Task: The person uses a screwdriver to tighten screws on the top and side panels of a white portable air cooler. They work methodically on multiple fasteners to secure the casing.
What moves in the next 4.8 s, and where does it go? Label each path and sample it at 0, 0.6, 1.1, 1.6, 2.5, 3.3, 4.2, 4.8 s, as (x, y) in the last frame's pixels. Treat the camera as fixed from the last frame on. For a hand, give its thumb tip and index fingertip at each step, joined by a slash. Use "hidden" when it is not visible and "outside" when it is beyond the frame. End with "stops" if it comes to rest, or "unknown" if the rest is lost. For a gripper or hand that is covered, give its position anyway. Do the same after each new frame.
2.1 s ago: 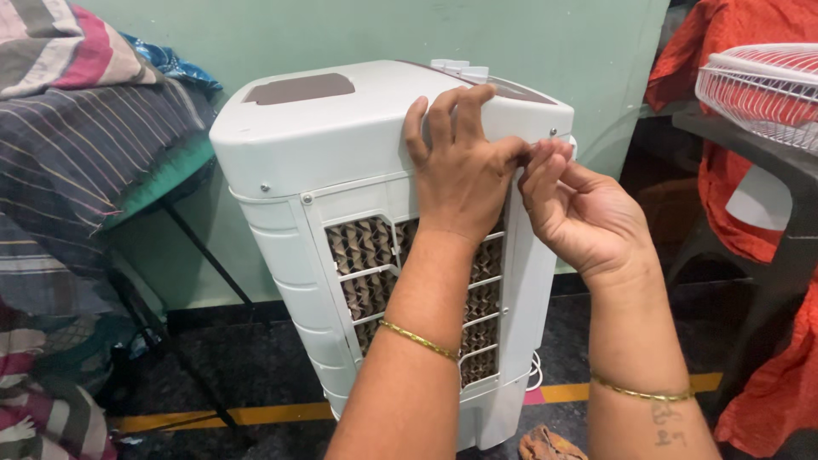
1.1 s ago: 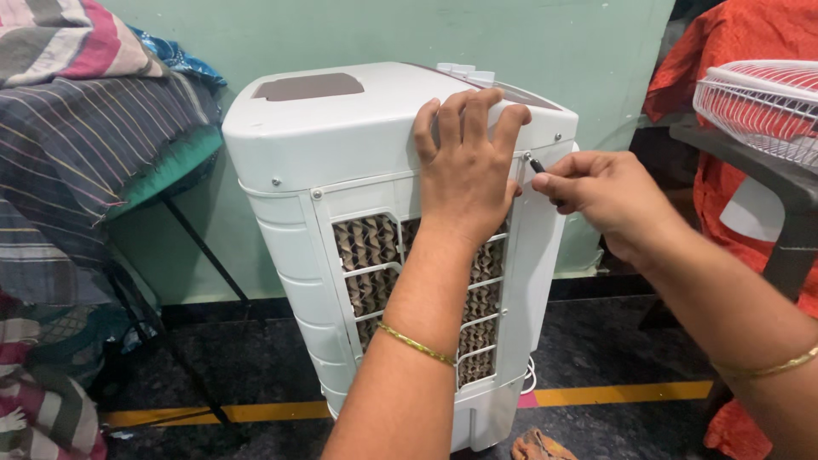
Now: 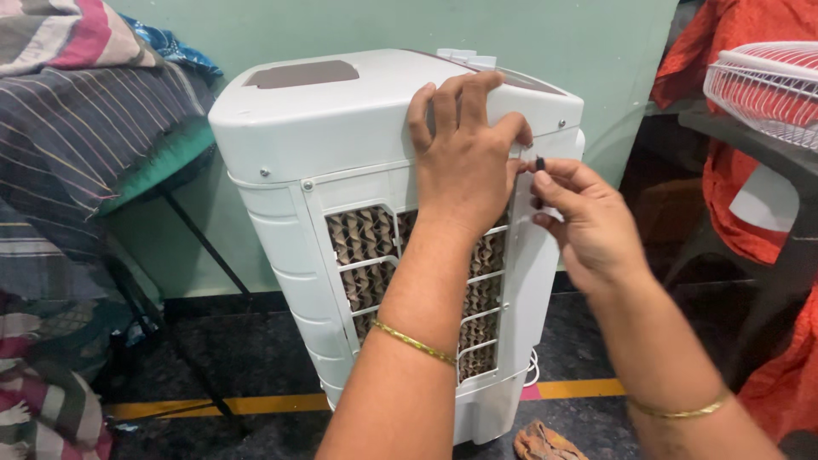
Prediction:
small black screwdriver: (541, 169) (533, 167) (539, 157) (538, 161) (536, 170) (535, 159) (557, 165) (533, 162)
left hand: (520, 168)/(522, 147) (516, 165)/(512, 113) (499, 161)/(511, 115) (501, 146)/(512, 103) (501, 173)/(515, 130) (504, 169)/(510, 126) (507, 177)/(523, 147) (514, 167)/(523, 146)
right hand: (542, 175)/(539, 169) (535, 168)/(529, 167) (539, 161)/(538, 161) (549, 173)/(552, 169) (537, 176)/(534, 170) (534, 158)/(524, 163) (560, 165)/(550, 165) (542, 170)/(533, 170)

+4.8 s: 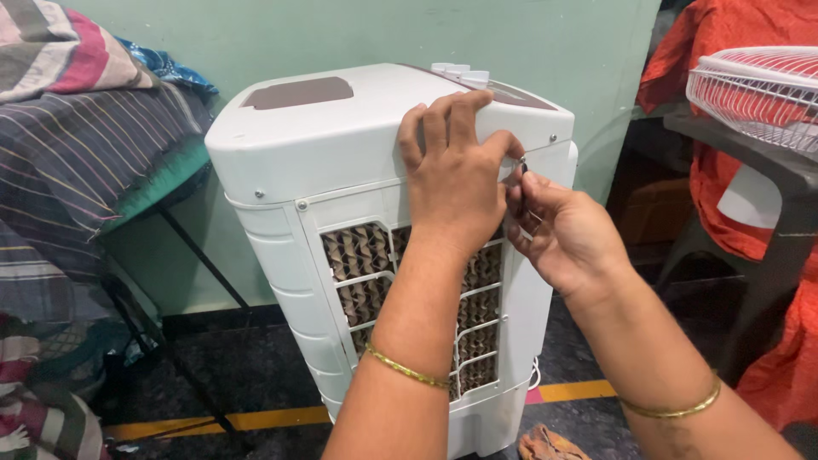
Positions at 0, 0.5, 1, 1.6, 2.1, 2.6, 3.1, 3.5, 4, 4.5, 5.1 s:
small black screwdriver: (524, 174) (533, 174) (542, 175) (521, 175) (525, 172) (560, 198) (593, 223) (616, 222) (607, 246) (572, 253) (573, 193)
left hand: (506, 180)/(513, 160) (490, 172)/(507, 140) (491, 187)/(509, 161) (497, 180)/(503, 142) (500, 180)/(505, 146) (491, 173)/(504, 148) (533, 166)/(531, 164) (538, 159)/(541, 161) (532, 158)/(524, 157) (526, 153)/(522, 150) (519, 190)/(495, 88)
right hand: (534, 181)/(524, 181) (541, 172)/(549, 177) (544, 176)/(535, 180) (527, 172)/(515, 181) (536, 177)/(523, 179) (538, 170)/(539, 160) (594, 230)/(592, 233) (619, 233)/(613, 227) (612, 252)/(610, 247) (577, 259)/(580, 254) (577, 203)/(570, 196)

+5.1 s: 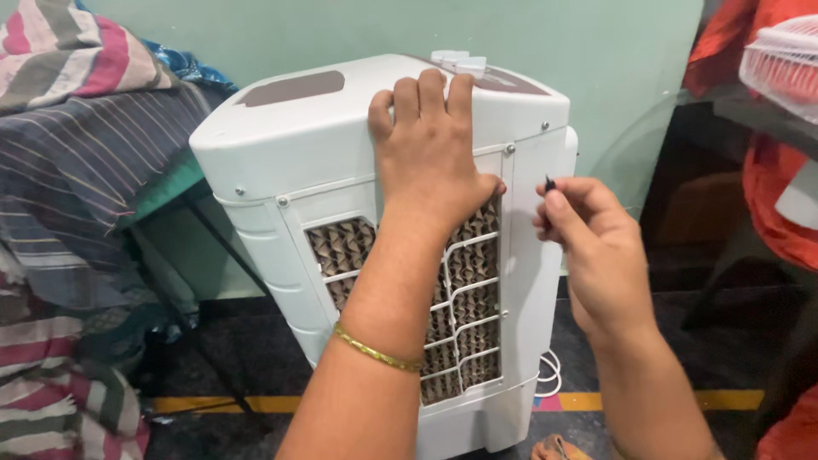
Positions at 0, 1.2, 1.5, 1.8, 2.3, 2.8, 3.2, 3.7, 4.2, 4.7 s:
small black screwdriver: (550, 188) (517, 157) (520, 156) (522, 155) (516, 157) (511, 159) (515, 177) (516, 178) (516, 172) (515, 165)
small silver screw: (510, 148) (508, 148) (506, 148) (505, 147) (505, 147) (501, 150) (502, 150) (503, 150) (498, 149) (493, 148)
left hand: (496, 183)/(464, 76) (476, 174)/(451, 76) (471, 166)/(451, 76) (476, 173)/(450, 76) (472, 174)/(448, 74) (471, 172)/(449, 74) (472, 171)/(448, 75) (466, 170)/(448, 78) (466, 146)/(447, 75) (484, 166)/(491, 128)
right hand: (553, 198)/(547, 191) (524, 171)/(531, 170) (507, 167)/(520, 172) (531, 164)/(537, 157) (517, 163)/(511, 163) (512, 164)/(505, 165) (520, 164)/(508, 167) (518, 164)/(509, 165) (499, 162)/(521, 172) (519, 166)/(518, 170)

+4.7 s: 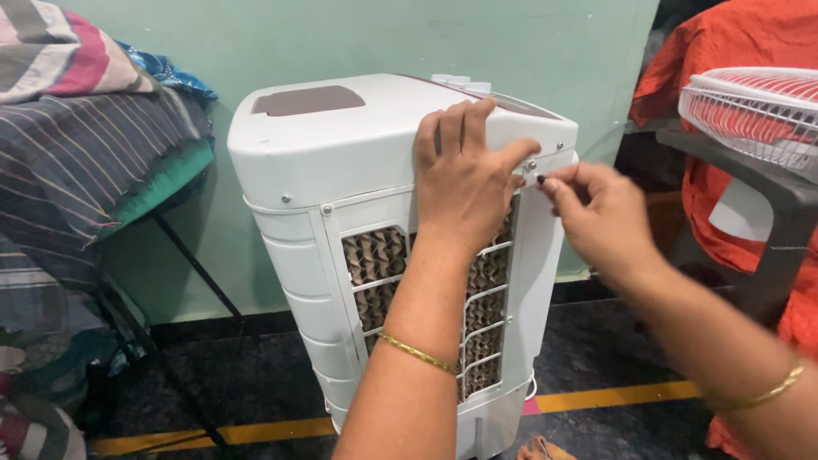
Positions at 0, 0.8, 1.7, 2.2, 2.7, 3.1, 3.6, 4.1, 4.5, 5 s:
small black screwdriver: (542, 180) (535, 182) (535, 182) (534, 182) (537, 185) (542, 183) (550, 178) (558, 173) (540, 186) (534, 178)
left hand: (520, 181)/(530, 147) (514, 185)/(508, 145) (510, 168)/(512, 149) (514, 187)/(531, 165) (513, 186)/(525, 166) (509, 184)/(520, 163) (505, 165)/(513, 143) (510, 192)/(531, 165) (509, 189)/(527, 164) (507, 186)/(524, 167)
right hand: (547, 181)/(543, 184) (540, 184)/(530, 180) (532, 182)/(538, 174) (538, 183)/(527, 185) (541, 180)/(531, 182) (543, 173)/(535, 176) (540, 188)/(549, 173) (563, 172)/(552, 176) (543, 178)/(530, 182) (543, 178)/(532, 181)

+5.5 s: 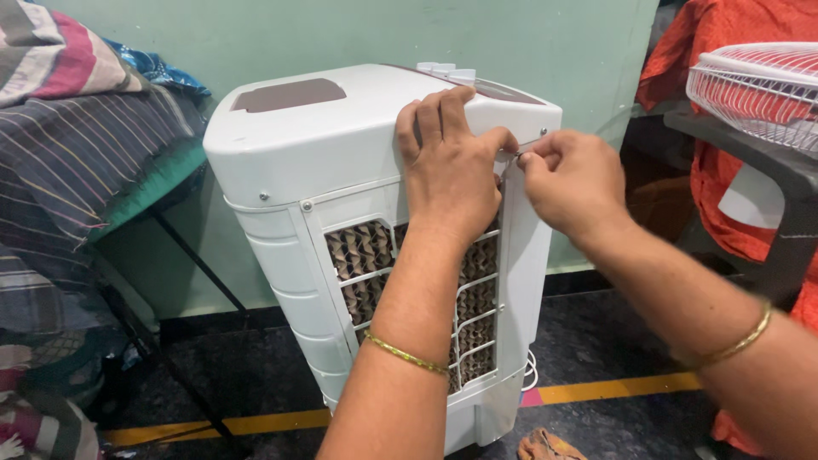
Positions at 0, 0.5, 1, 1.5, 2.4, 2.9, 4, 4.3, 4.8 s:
small black screwdriver: (520, 156) (548, 137) (522, 169) (516, 165) (518, 170) (515, 162) (583, 248) (587, 243) (615, 229)
left hand: (489, 177)/(509, 155) (483, 175)/(513, 152) (479, 182)/(510, 155) (490, 179)/(508, 156) (495, 182)/(509, 159) (486, 175)/(508, 161) (516, 157)/(512, 152) (509, 148)/(506, 143) (536, 188)/(548, 180)
right hand: (533, 166)/(531, 173) (561, 147)/(564, 146) (525, 165)/(514, 171) (524, 165)/(509, 170) (525, 170)/(513, 172) (515, 156)/(507, 165) (589, 254)/(592, 249) (592, 246)/(596, 241) (615, 237)/(603, 226)

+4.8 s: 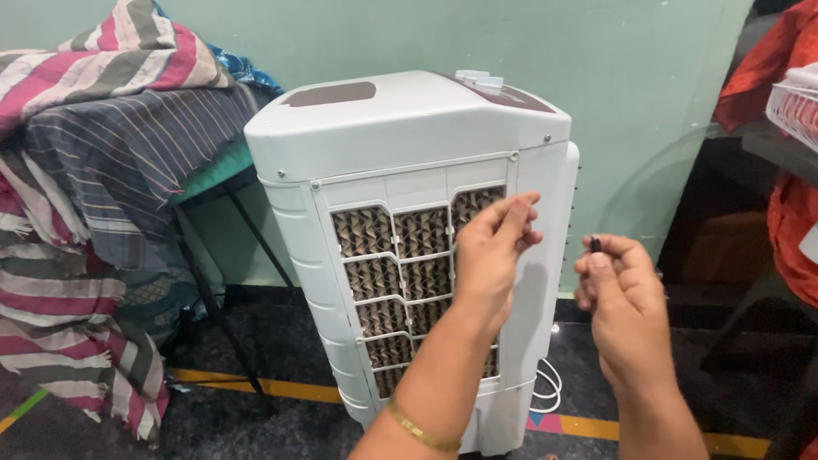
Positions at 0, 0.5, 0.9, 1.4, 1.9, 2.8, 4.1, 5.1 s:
small black screwdriver: (596, 247) hidden hidden hidden hidden hidden (306, 201) (331, 220)
small silver screw: hidden (526, 280) (613, 271) outside outside hidden hidden hidden
left hand: (522, 200)/(538, 195) (516, 279)/(509, 243) (610, 287)/(587, 239) outside outside outside (271, 179)/(261, 130) (286, 181)/(266, 132)
right hand: (593, 254)/(585, 242) (536, 299)/(544, 268) (627, 276)/(636, 262) outside outside outside (304, 208)/(302, 203) (326, 197)/(323, 203)

